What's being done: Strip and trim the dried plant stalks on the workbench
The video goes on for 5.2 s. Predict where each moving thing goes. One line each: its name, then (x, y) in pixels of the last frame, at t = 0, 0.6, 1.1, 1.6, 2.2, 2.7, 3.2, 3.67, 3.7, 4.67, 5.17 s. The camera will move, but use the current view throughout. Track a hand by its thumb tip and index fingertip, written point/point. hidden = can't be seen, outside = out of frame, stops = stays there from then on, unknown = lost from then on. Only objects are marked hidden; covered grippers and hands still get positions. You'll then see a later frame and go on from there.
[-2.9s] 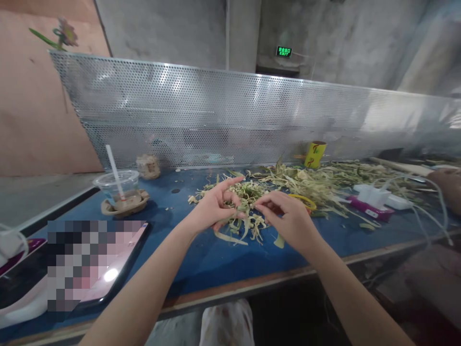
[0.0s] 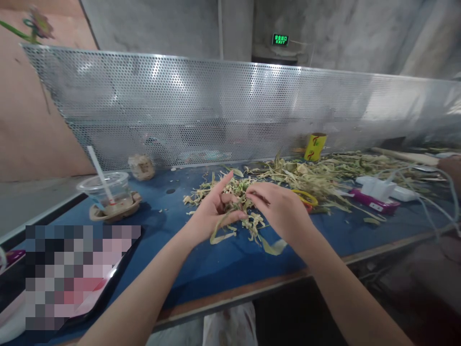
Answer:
dried stalk with curling pale leaves: (241, 204) (231, 200) (232, 200) (228, 202) (221, 205) (220, 199) (216, 197) (220, 193) (221, 193) (207, 191) hidden
left hand: (244, 214)/(232, 172) (234, 194)/(221, 164) (216, 179)/(221, 167) (225, 188)/(212, 171) (219, 189)/(205, 187) (223, 197)/(209, 175) (223, 198)/(203, 179) (223, 195)/(226, 203) (223, 195)/(226, 202) (208, 180)/(198, 174) (214, 187)/(206, 174)
right hand: (250, 196)/(246, 200) (240, 205)/(238, 202) (241, 202)/(233, 202) (228, 205)/(218, 197) (220, 202)/(219, 204) (222, 201)/(230, 201) (219, 192)/(216, 195) (222, 189)/(220, 193) (223, 189)/(221, 193) (242, 170)/(240, 178) (295, 141)/(288, 139)

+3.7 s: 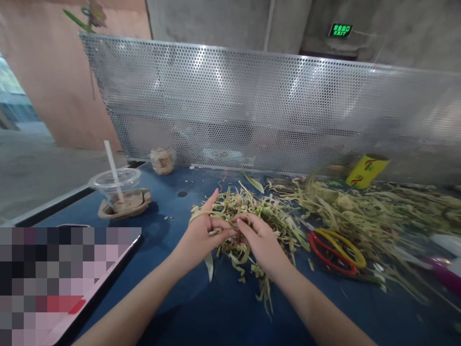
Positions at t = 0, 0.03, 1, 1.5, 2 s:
dried stalk with curling pale leaves: (232, 225) (233, 225) (217, 217) hidden hidden
left hand: (236, 231)/(238, 241) (235, 231)/(238, 240) (220, 207)/(211, 190) (226, 216)/(220, 193) (229, 221)/(228, 203)
right hand: (236, 221)/(232, 224) (237, 221)/(233, 223) (266, 200)/(262, 210) (356, 174)/(343, 168) (318, 211)/(316, 214)

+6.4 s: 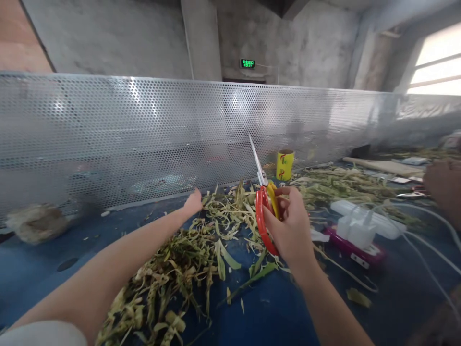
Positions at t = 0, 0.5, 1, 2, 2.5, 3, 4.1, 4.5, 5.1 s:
red and yellow scissors: (266, 200) (273, 196) (268, 196) (244, 214) (239, 220) (238, 221) (206, 288) (198, 279) (197, 287)
broad pale green leaf: hidden (199, 175) (229, 176) hidden hidden hidden (257, 228) stops
stalk with dark green leaves: (256, 277) (256, 277) (256, 277) (256, 277) (259, 284) (198, 290) (169, 263) (162, 284) (192, 311)
right hand: (261, 204)/(273, 198) (268, 200)/(280, 195) (265, 203)/(276, 197) (240, 223)/(243, 210) (234, 228)/(242, 214) (231, 231)/(240, 218) (190, 310)/(198, 287) (184, 301)/(196, 284) (163, 330)/(190, 291)

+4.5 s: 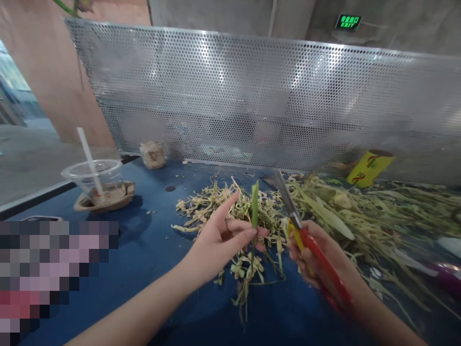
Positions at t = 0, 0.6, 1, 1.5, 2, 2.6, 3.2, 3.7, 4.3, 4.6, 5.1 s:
red and yellow scissors: (301, 236) (304, 242) (301, 244) (271, 242) (284, 236) (283, 242) (288, 241) (288, 242) (288, 243) (291, 242) (296, 241)
stalk with dark green leaves: (254, 227) (276, 257) (274, 253) (258, 237) (257, 235) (259, 238) (263, 251) (262, 261) (260, 266) (258, 266) (263, 264)
left hand: (256, 232)/(236, 193) (279, 262)/(250, 206) (277, 267)/(251, 209) (260, 241)/(242, 202) (250, 231)/(237, 200) (251, 235)/(233, 194) (257, 250)/(250, 205) (259, 257)/(254, 201) (262, 257)/(252, 199) (260, 252)/(246, 197) (263, 255)/(234, 198)
right hand: (292, 247)/(292, 239) (275, 259)/(290, 242) (271, 262)/(283, 245) (245, 258)/(266, 231) (257, 250)/(266, 231) (262, 255)/(269, 238) (260, 253)/(278, 235) (261, 257)/(280, 236) (263, 255)/(282, 237) (266, 256)/(284, 237) (270, 254)/(286, 235)

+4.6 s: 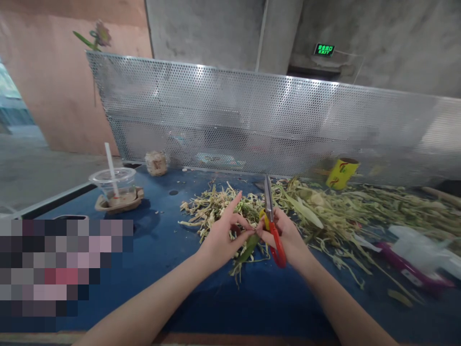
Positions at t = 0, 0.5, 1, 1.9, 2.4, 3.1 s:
red and yellow scissors: (271, 223) (273, 221) (274, 222) (300, 202) (290, 207) (284, 221)
stalk with dark green leaves: (249, 246) (253, 243) (254, 244) (246, 220) (247, 254) (261, 239)
left hand: (249, 231)/(239, 193) (251, 233)/(231, 193) (252, 234)/(233, 195) (224, 221)/(207, 169) (254, 236)/(247, 179) (264, 231)/(266, 186)
right hand: (253, 233)/(266, 221) (256, 231)/(267, 219) (255, 230)/(268, 218) (286, 201)/(301, 201) (270, 212)/(283, 204) (266, 237)/(276, 216)

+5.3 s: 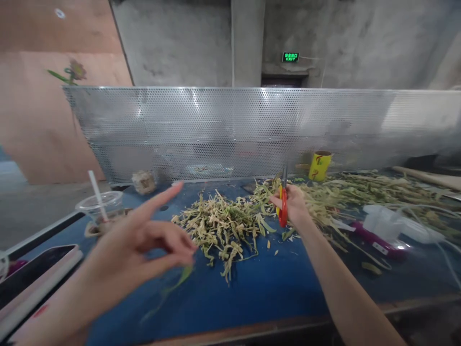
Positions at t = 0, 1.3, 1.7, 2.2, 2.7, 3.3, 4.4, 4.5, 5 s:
red and yellow scissors: (283, 197) (249, 223) (247, 224) (258, 213) (267, 207) (252, 219) (265, 205) (267, 203) (278, 196)
stalk with dark green leaves: (183, 274) (223, 260) (223, 264) (233, 232) (235, 227) (235, 235) (236, 182) (242, 182) (259, 177)
left hand: (181, 253)/(170, 189) (235, 245)/(215, 187) (233, 242)/(216, 192) (228, 229)/(226, 215) (219, 231)/(225, 222) (236, 240)/(224, 202) (237, 184)/(211, 167) (245, 183)/(217, 163) (262, 177)/(239, 156)
right hand: (266, 197)/(281, 192) (236, 248)/(236, 226) (232, 252)/(234, 228) (239, 230)/(248, 213) (249, 222)/(258, 207) (236, 235)/(246, 220) (259, 211)/(269, 200) (260, 209)/(271, 198) (273, 202)/(283, 196)

